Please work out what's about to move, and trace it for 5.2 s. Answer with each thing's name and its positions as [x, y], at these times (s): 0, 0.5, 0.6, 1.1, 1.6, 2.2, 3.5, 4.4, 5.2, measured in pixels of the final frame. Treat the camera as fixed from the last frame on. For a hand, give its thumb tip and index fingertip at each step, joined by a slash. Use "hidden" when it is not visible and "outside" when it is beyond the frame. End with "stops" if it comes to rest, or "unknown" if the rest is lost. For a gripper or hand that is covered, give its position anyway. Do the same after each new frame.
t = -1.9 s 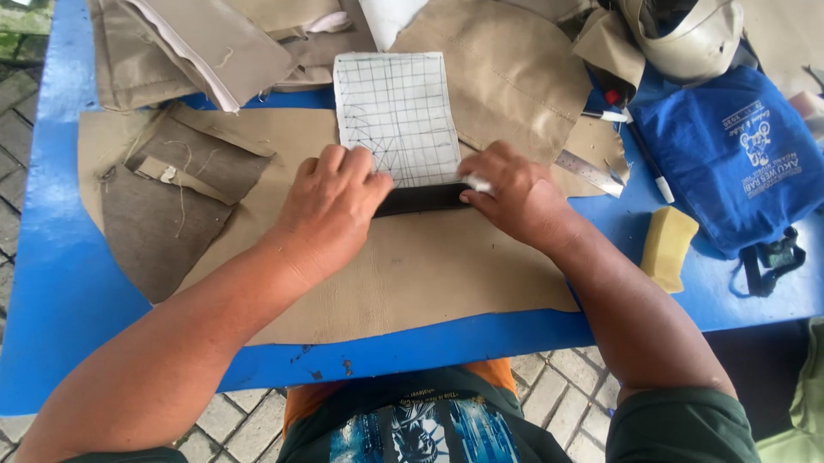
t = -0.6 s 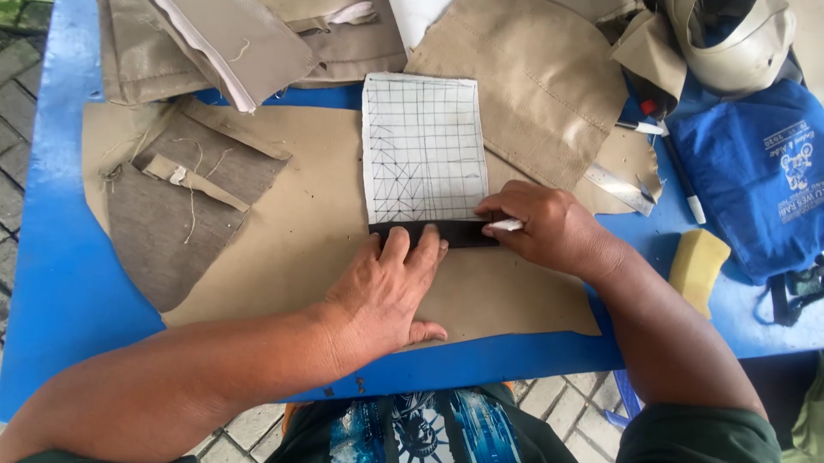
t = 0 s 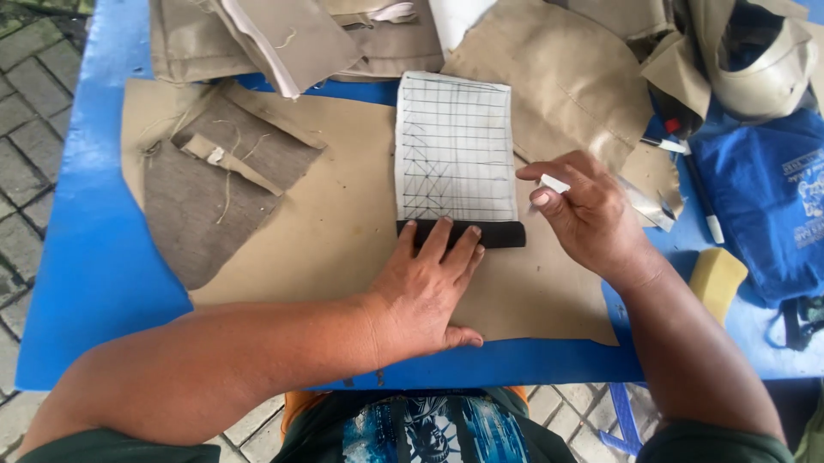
black leather piece with white grid backing: [457, 159] [452, 150] [451, 150] [453, 162] [456, 160] [455, 150] [450, 130] [456, 147] [455, 134]
small white glue tube: [551, 186] [425, 201] [423, 202] [523, 199] [530, 238] [520, 204] [424, 172] [541, 198] [500, 188]
left hand: [477, 343]/[476, 250] [476, 344]/[474, 253] [478, 344]/[474, 254] [474, 336]/[482, 250] [473, 324]/[479, 246] [427, 211]/[421, 186] [472, 311]/[474, 240] [471, 291]/[474, 221] [438, 178]/[427, 174]
right hand: [532, 191]/[522, 170] [406, 217]/[402, 202] [403, 218]/[400, 205] [502, 215]/[500, 203] [502, 263]/[499, 236] [504, 207]/[506, 186] [404, 192]/[400, 176] [518, 207]/[508, 200] [503, 179]/[491, 178]

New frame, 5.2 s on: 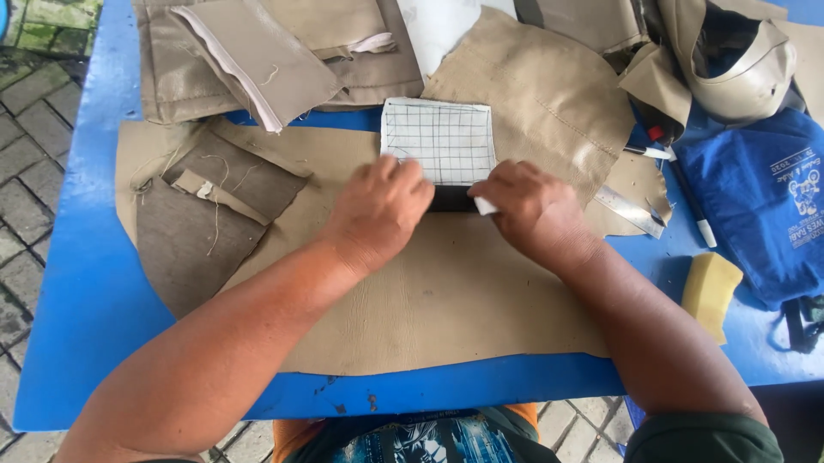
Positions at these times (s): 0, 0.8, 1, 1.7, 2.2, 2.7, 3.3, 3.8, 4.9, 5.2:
black leather piece with white grid backing: [438, 154] [446, 199] [446, 199] [418, 166] [447, 196] [451, 195] [449, 186] [451, 183] [446, 190] [418, 194]
small white glue tube: [485, 205] [506, 242] [513, 206] [426, 197] [522, 207] [505, 245] [502, 219] [504, 220] [526, 205] [453, 168]
left hand: [424, 198]/[414, 195] [456, 324]/[443, 238] [459, 327]/[445, 238] [456, 327]/[437, 236] [455, 311]/[456, 232] [449, 290]/[451, 232] [412, 210]/[405, 199] [412, 201]/[398, 204] [471, 318]/[454, 223] [471, 321]/[454, 225]
right hand: [487, 195]/[476, 195] [482, 250]/[468, 237] [489, 214]/[479, 196] [412, 213]/[410, 202] [498, 219]/[496, 211] [486, 268]/[484, 241] [491, 215]/[483, 203] [482, 230]/[482, 206] [501, 218]/[498, 199] [430, 184]/[435, 159]

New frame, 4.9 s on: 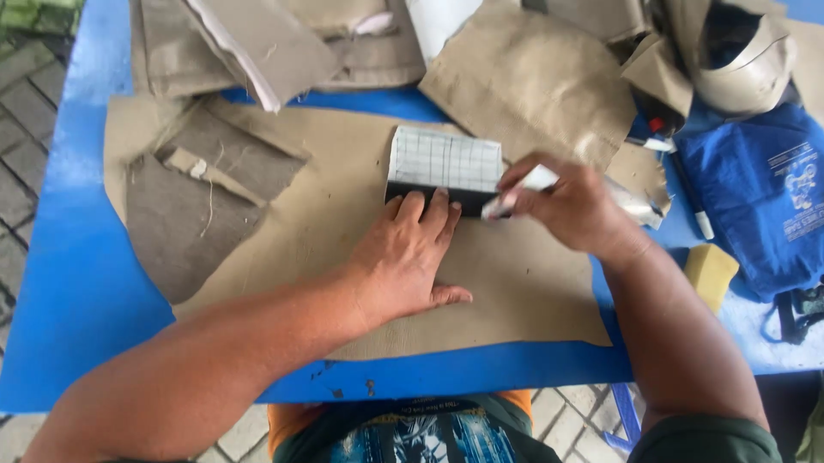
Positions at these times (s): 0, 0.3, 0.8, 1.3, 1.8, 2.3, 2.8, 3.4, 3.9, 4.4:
black leather piece with white grid backing: [444, 172] [415, 176] [433, 171] [445, 167] [453, 160] [448, 160] [412, 148] [448, 161] [454, 165] [453, 170]
small white glue tube: [525, 188] [452, 148] [475, 155] [494, 202] [490, 168] [562, 138] [433, 109] [522, 131] [494, 170] [492, 159]
left hand: [467, 302]/[452, 207] [467, 306]/[452, 208] [462, 299]/[449, 207] [437, 211]/[432, 209] [436, 170]/[426, 164] [454, 243]/[450, 179] [458, 254]/[446, 183] [447, 235]/[447, 183] [420, 172]/[427, 166] [419, 158]/[418, 151]
right hand: [500, 202]/[497, 182] [428, 164]/[434, 139] [459, 179]/[459, 165] [472, 224]/[471, 192] [477, 178]/[479, 166] [528, 139]/[535, 143] [420, 124]/[421, 100] [511, 152]/[512, 137] [479, 177]/[473, 163] [480, 172]/[481, 158]

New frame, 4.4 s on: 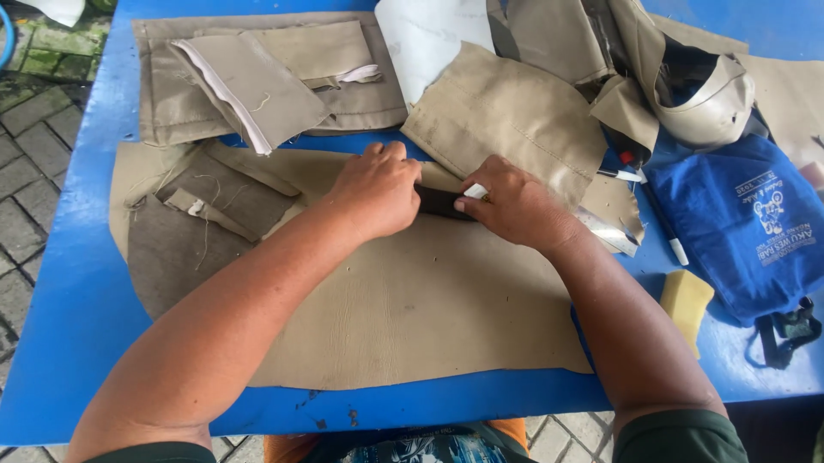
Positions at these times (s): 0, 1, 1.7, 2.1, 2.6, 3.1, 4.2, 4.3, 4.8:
black leather piece with white grid backing: [438, 202] [445, 225] [429, 225] [435, 247] [431, 213] [420, 208] [418, 210] [415, 205] [420, 220]
small white glue tube: [474, 192] [502, 206] [487, 211] [491, 212] [510, 173] [468, 264] [426, 311] [421, 301] [441, 282]
left hand: [406, 191]/[406, 185] [422, 237]/[421, 213] [416, 270]/[396, 203] [368, 198]/[388, 188] [406, 244]/[395, 161] [402, 239]/[394, 223] [368, 206]/[369, 136] [361, 201]/[361, 133] [386, 319]/[393, 272]
right hand: [463, 204]/[464, 191] [487, 245]/[489, 226] [464, 237]/[463, 215] [470, 237]/[464, 217] [484, 168]/[491, 163] [454, 280]/[448, 260] [441, 307]/[430, 297] [441, 282]/[434, 288] [416, 292]/[417, 279]

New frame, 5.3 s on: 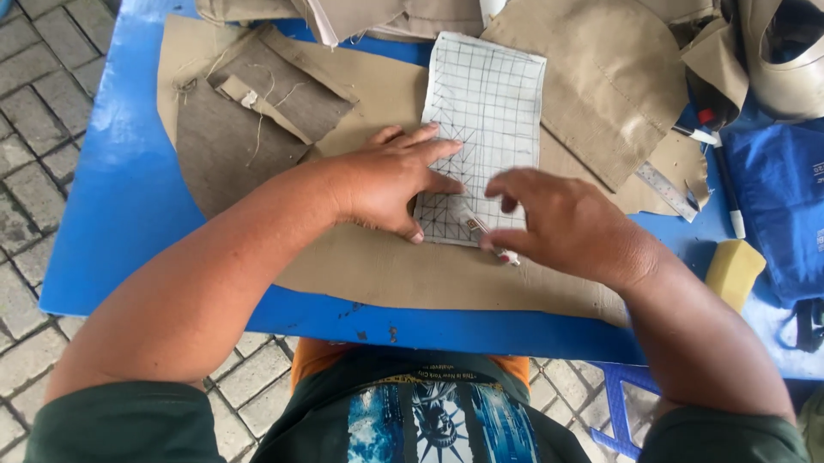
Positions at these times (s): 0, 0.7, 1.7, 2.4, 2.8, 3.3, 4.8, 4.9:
black leather piece with white grid backing: [479, 141] [484, 138] [483, 143] [487, 133] [484, 126] [486, 126] [484, 111] [484, 114]
small white glue tube: [492, 239] [453, 222] [572, 232] [567, 219] [550, 194] [546, 207] [475, 155] [465, 160]
left hand: [416, 245]/[458, 193] [414, 246]/[453, 195] [409, 240]/[451, 188] [449, 256]/[439, 211] [441, 195]/[448, 165] [444, 176]/[450, 168] [489, 300]/[483, 204] [489, 300]/[480, 204]
right hand: [486, 231]/[491, 198] [436, 239]/[433, 218] [559, 249]/[551, 232] [538, 225]/[536, 214] [531, 206]/[534, 186] [531, 215]/[522, 201] [457, 166]/[458, 148] [445, 171]/[445, 157]

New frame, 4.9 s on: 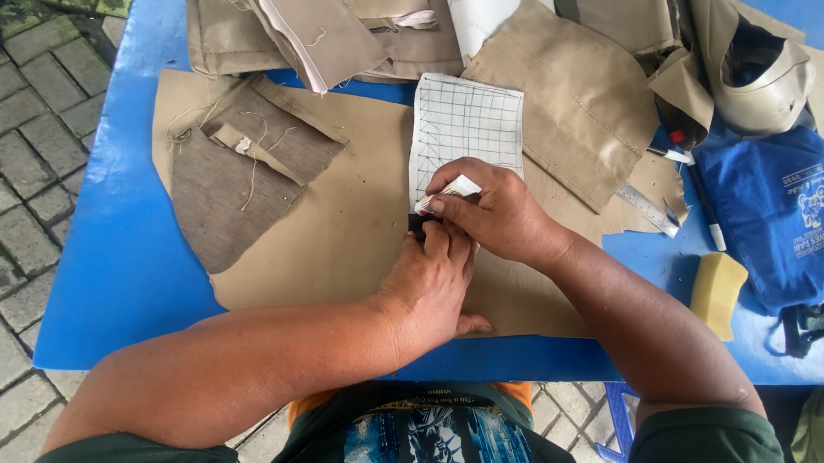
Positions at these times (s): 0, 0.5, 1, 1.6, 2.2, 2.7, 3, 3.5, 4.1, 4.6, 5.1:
black leather piece with white grid backing: [466, 145] [470, 158] [474, 161] [471, 144] [470, 149] [465, 147] [463, 125] [469, 148] [470, 145] [483, 175] [479, 172]
small white glue tube: [451, 193] [549, 198] [547, 236] [534, 193] [560, 158] [509, 165] [442, 163] [541, 169] [527, 201] [535, 214] [518, 217]
left hand: [482, 325]/[467, 232] [482, 315]/[487, 230] [471, 262]/[461, 229] [430, 198]/[431, 179] [493, 293]/[468, 211] [485, 290]/[470, 211] [484, 287]/[469, 212] [487, 268]/[477, 202] [452, 221]/[448, 199] [447, 210]/[455, 206] [465, 221]/[452, 224]
right hand: [432, 205]/[432, 191] [529, 207]/[528, 194] [515, 249]/[517, 226] [518, 196]/[516, 181] [543, 171]/[543, 142] [477, 185]/[483, 157] [425, 185]/[426, 164] [523, 189]/[523, 172] [507, 216]/[508, 196] [523, 226]/[515, 214] [521, 222]/[507, 207]

